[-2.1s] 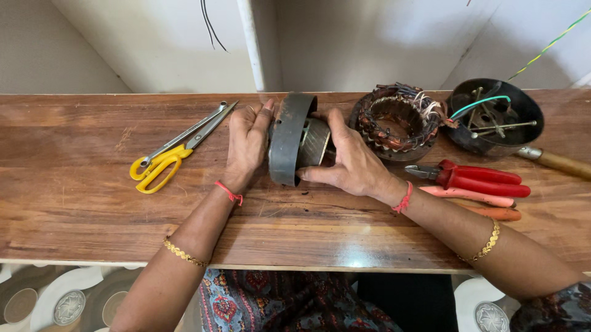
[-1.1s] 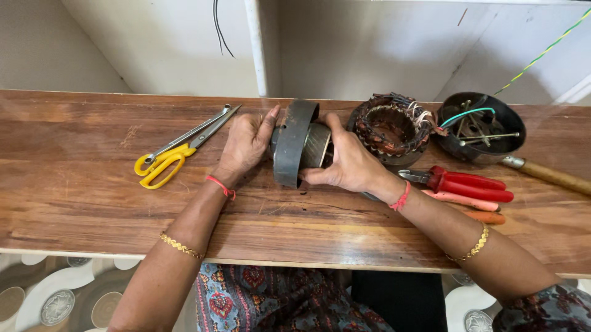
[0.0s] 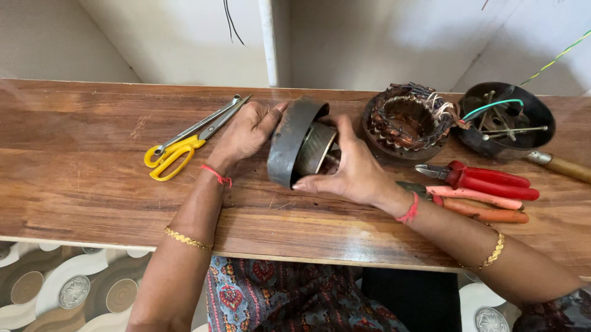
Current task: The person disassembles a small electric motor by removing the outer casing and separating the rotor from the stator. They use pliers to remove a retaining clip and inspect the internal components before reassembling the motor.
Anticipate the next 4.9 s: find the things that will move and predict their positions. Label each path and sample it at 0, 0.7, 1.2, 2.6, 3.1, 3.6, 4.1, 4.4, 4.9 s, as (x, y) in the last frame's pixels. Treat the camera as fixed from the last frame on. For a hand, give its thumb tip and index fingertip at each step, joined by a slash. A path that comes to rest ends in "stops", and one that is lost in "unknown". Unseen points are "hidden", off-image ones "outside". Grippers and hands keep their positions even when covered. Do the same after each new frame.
left hand: (283, 106)/(265, 138) (283, 100)/(270, 126) (271, 102)/(257, 128) (272, 93)/(255, 124) (270, 91)/(256, 120) (277, 97)/(272, 126) (285, 106)/(281, 120) (284, 107)/(278, 123) (288, 112)/(281, 126)
right hand: (300, 189)/(321, 120) (316, 146)/(317, 134) (333, 166)/(344, 151) (341, 138)/(348, 164) (334, 146)/(347, 135) (302, 201)/(321, 113) (298, 188)/(320, 113) (305, 179)/(317, 112) (312, 176)/(316, 112)

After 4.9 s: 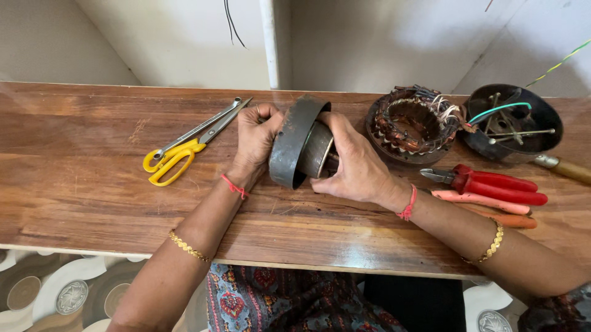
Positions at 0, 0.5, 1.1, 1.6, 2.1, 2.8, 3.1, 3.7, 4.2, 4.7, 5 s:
left hand: (288, 114)/(281, 128) (334, 112)/(308, 86) (343, 115)/(317, 99) (322, 89)/(323, 92) (320, 101)/(325, 89) (299, 112)/(318, 85) (288, 97)/(313, 85) (286, 99)/(312, 89) (286, 106)/(316, 90) (303, 113)/(320, 91) (303, 104)/(311, 92)
right hand: (312, 179)/(316, 114) (309, 180)/(315, 114) (311, 181)/(319, 107) (312, 178)/(325, 113) (309, 180)/(324, 123) (314, 179)/(306, 127) (300, 177)/(329, 110) (312, 175)/(331, 113) (305, 177)/(330, 125) (301, 192)/(331, 139) (304, 198)/(331, 152)

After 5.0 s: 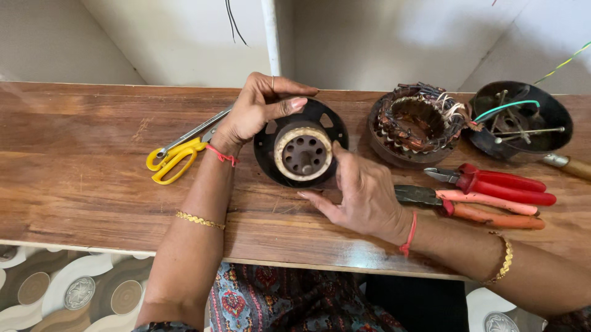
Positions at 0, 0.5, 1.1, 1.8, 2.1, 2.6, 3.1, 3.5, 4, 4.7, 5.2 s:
motor rotor with dark metal end casing: (300, 143) (302, 135) (302, 131) (307, 137) (310, 136) (314, 145) (314, 149) (313, 148) (310, 148) (313, 130) (302, 130)
left hand: (304, 105)/(312, 92) (298, 93)/(303, 75) (299, 90)/(302, 76) (286, 83)/(315, 72) (286, 76)/(321, 76) (299, 83)/(323, 97) (323, 118)/(329, 93) (314, 161)/(324, 91) (310, 148)/(322, 110) (285, 140)/(289, 76) (289, 164)/(296, 113)
right hand: (305, 199)/(332, 154) (319, 170)/(339, 114) (317, 180)/(335, 150) (309, 194)/(318, 84) (318, 200)/(319, 86) (305, 191)/(322, 99) (310, 194)/(323, 100) (316, 197)/(324, 96) (309, 184)/(326, 92) (297, 181)/(333, 102) (305, 174)/(322, 117)

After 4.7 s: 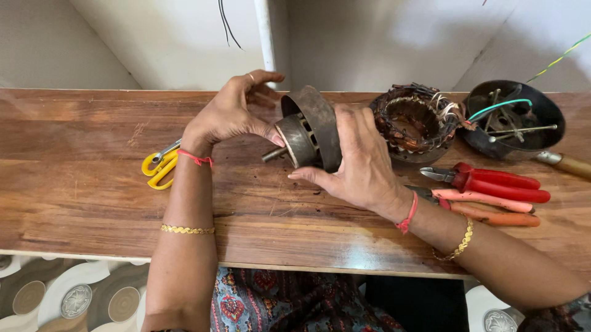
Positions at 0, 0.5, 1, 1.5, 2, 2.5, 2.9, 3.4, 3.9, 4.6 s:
motor rotor with dark metal end casing: (309, 132) (298, 133) (293, 139) (297, 144) (299, 144) (296, 148) (296, 148) (300, 146) stops
orange and pink handled pliers: (458, 201) (458, 201) (458, 201) (458, 201) (458, 201) (458, 201) (458, 201) (430, 196) (440, 204) (396, 210)
left hand: (282, 143)/(284, 79) (286, 167)/(292, 115) (275, 169)/(292, 103) (279, 171)/(294, 117) (291, 170)/(298, 113) (285, 171)/(294, 122) (285, 170)/(295, 124) (285, 169)/(293, 126) (285, 169)/(292, 129) (291, 163)/(295, 121)
right hand: (294, 184)/(328, 105) (301, 177)/(318, 119) (319, 151)/(329, 123) (310, 157)/(334, 145) (301, 117)/(344, 145) (311, 120)/(331, 141) (312, 120)/(331, 142) (441, 213)/(439, 191) (418, 220)/(414, 187) (372, 226)/(371, 189)

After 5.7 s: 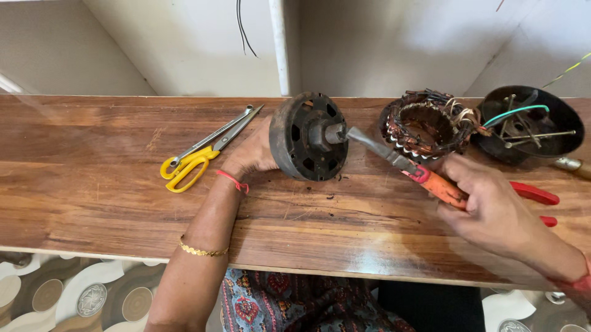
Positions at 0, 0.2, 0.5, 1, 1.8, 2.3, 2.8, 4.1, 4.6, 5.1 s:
orange and pink handled pliers: (420, 175) (413, 191) (417, 183) (376, 207) (358, 200) (361, 196) (355, 194) (359, 194) (364, 193) (368, 193)
left hand: (300, 157)/(297, 121) (302, 157)/(299, 121) (304, 158)/(301, 120) (302, 159)/(300, 121) (310, 164)/(310, 118) (302, 161)/(301, 125) (302, 162)/(300, 123) (302, 166)/(302, 120) (297, 163)/(298, 115) (297, 163)/(299, 112)
right hand: (437, 207)/(438, 189) (427, 230)/(414, 207) (442, 233)/(395, 189) (411, 255)/(356, 199) (375, 242)/(345, 205) (387, 237)/(343, 200) (381, 222)/(341, 203) (369, 193)/(340, 225) (368, 194)/(350, 224) (367, 195)/(351, 223)

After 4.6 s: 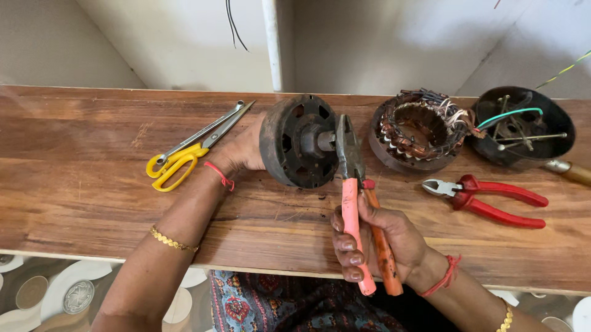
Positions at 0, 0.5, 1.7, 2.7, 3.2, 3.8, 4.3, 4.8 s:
motor rotor with dark metal end casing: (300, 141) (302, 141) (303, 130) (300, 118) (308, 124) (307, 125) (309, 124) (316, 118)
orange and pink handled pliers: (358, 194) (362, 194) (440, 202) (454, 199) stops
flat dark metal file: hidden hidden hidden (573, 222) (573, 222) (573, 222) outside hidden
left hand: (290, 163)/(291, 113) (290, 163)/(292, 110) (295, 169)/(297, 112) (299, 154)/(294, 113) (310, 144)/(293, 124) (292, 155)/(273, 129) (318, 155)/(303, 101) (336, 122)/(295, 76)
right hand: (362, 197)/(343, 227) (361, 197)/(344, 226) (474, 220)/(467, 192) (332, 184)/(343, 140) (416, 202)/(424, 190) (547, 224)/(545, 204) (558, 232)/(563, 217) unknown

